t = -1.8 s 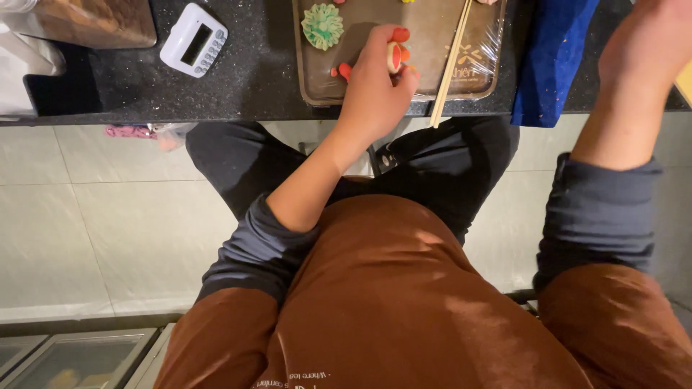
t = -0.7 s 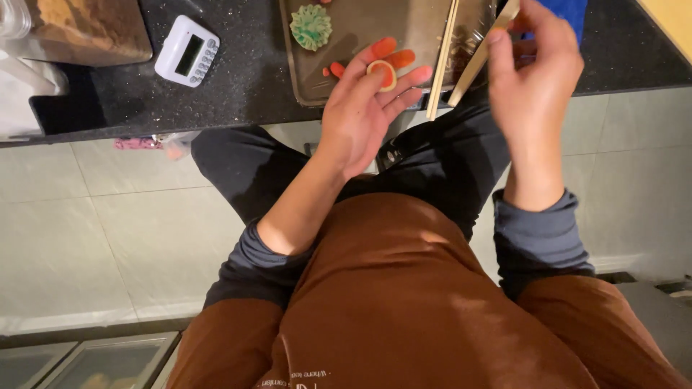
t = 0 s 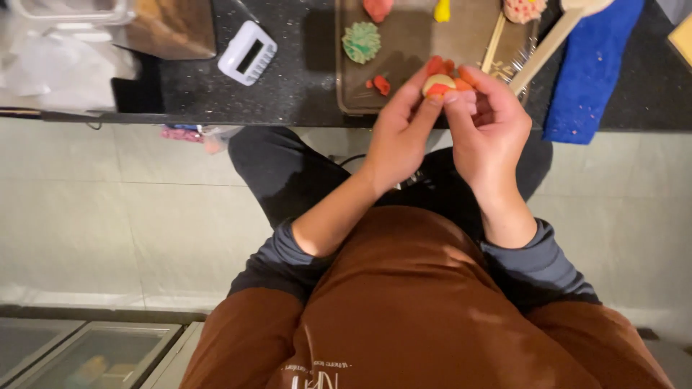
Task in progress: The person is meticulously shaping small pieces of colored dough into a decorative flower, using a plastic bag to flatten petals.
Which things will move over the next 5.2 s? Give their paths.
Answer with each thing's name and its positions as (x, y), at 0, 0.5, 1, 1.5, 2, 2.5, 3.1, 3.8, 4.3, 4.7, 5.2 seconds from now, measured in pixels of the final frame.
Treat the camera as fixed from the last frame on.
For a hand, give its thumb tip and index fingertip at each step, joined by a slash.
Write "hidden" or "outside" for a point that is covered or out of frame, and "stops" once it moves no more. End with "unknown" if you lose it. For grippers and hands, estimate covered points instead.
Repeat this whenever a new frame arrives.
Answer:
cream dough ball with red filling: (439, 86) (424, 87) (408, 88) (407, 89) (406, 91) (417, 107) (422, 106) (417, 113) (417, 127) (419, 138) (418, 137)
left hand: (439, 95)/(437, 61) (414, 55)/(443, 52) (392, 43)/(436, 39) (406, 48)/(438, 53) (391, 47)/(431, 44) (401, 67)/(435, 62) (402, 74)/(433, 54) (401, 85)/(433, 66) (405, 87)/(451, 81) (407, 92)/(450, 91) (400, 93)/(449, 87)
right hand: (451, 91)/(462, 72) (427, 100)/(414, 87) (415, 91)/(410, 78) (416, 96)/(402, 82) (414, 105)/(409, 88) (431, 115)/(423, 102) (434, 119)/(438, 95) (430, 120)/(424, 111) (426, 136)/(424, 129) (432, 143)/(426, 135) (433, 134)/(428, 125)

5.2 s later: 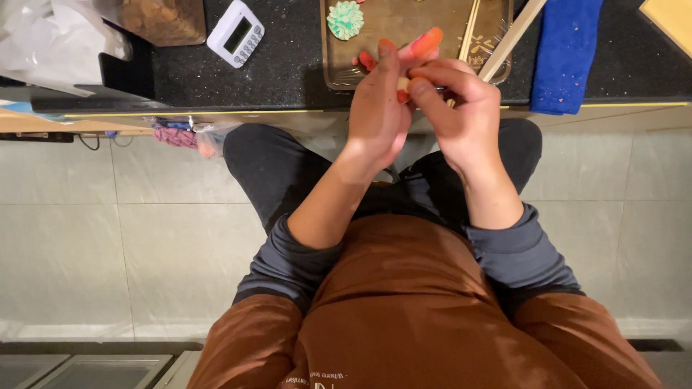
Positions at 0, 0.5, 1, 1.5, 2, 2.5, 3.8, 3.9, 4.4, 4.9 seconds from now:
cream dough ball with red filling: (403, 89) (401, 86) (405, 86) (404, 77) (396, 77) (403, 79) (403, 78) (398, 75) (400, 85) (394, 79)
left hand: (382, 44)/(430, 38) (396, 47)/(419, 35) (391, 44)/(424, 36) (384, 39)/(416, 32) (372, 35)/(418, 22) (378, 40)/(416, 35) (380, 41)/(420, 25) (375, 40)/(413, 18) (393, 44)/(426, 40) (365, 41)/(407, 34)
right hand: (418, 82)/(412, 72) (411, 84)/(412, 79) (416, 77)/(411, 65) (413, 74)/(411, 51) (410, 86)/(409, 60) (409, 85)/(416, 60) (409, 81)/(407, 71) (407, 80)/(404, 67) (409, 83)/(402, 77) (421, 83)/(411, 71)

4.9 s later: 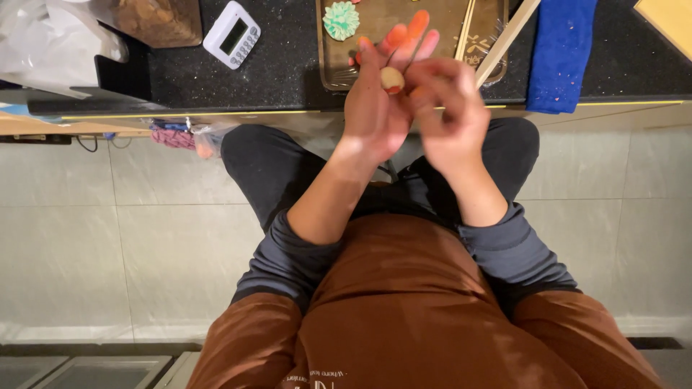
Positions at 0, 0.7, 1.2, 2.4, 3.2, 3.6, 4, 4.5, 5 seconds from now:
cream dough ball with red filling: (391, 80) (394, 86) (396, 87) (394, 80) (400, 79) (403, 82) (399, 77) (403, 77) (408, 79)
left hand: (362, 42)/(404, 35) (381, 41)/(417, 28) (363, 42)/(412, 28) (366, 49)/(407, 37) (375, 46)/(418, 32) (391, 51)/(417, 34) (374, 51)/(411, 34) (386, 59)/(417, 43) (397, 59)/(428, 39)
right hand: (418, 84)/(409, 72) (397, 92)/(394, 96) (404, 90)/(402, 72) (399, 86)/(392, 81) (411, 85)/(408, 68) (410, 85)/(413, 68) (414, 85)/(409, 75) (414, 77)/(405, 72) (410, 79)/(407, 77)

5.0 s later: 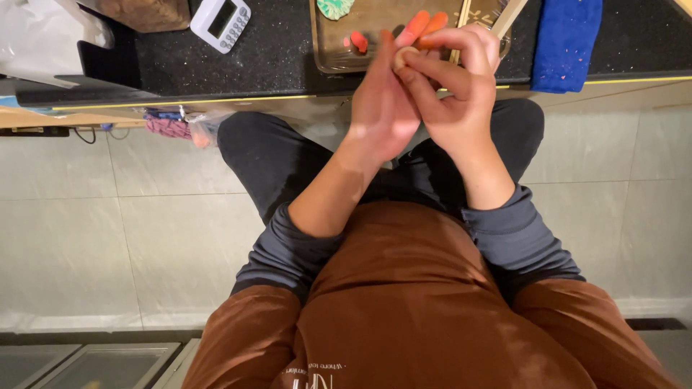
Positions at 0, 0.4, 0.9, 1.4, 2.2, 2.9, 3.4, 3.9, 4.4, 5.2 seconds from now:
left hand: (393, 38)/(426, 16) (380, 33)/(420, 15) (396, 36)/(424, 19) (380, 40)/(404, 4) (397, 41)/(418, 14) (387, 37)/(425, 3) (375, 38)/(404, 12) (386, 40)/(408, 16) (399, 48)/(417, 17) (391, 42)/(413, 15)
right hand: (406, 59)/(403, 56) (413, 60)/(413, 50) (423, 58)/(426, 49) (411, 61)/(421, 37) (423, 63)/(415, 46) (414, 70)/(417, 53) (436, 75)/(423, 61) (419, 76)/(411, 50) (415, 64)/(423, 55) (426, 66)/(424, 46)

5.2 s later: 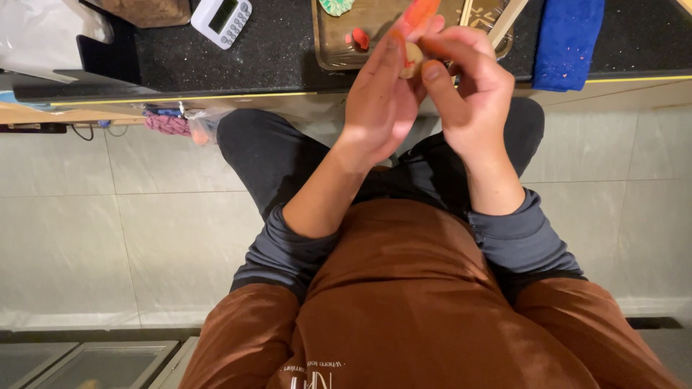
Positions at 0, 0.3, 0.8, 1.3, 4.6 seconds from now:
cream dough ball with red filling: (411, 59) (411, 54) (405, 59) (405, 68) (407, 102)
left hand: (394, 39)/(416, 12) (402, 47)/(416, 7) (387, 48)/(402, 9) (377, 44)/(392, 6) (395, 41)/(434, 30)
right hand: (429, 63)/(428, 43) (423, 62)/(419, 64) (425, 67)/(429, 55) (420, 71)/(434, 35) (479, 74)/(437, 1)

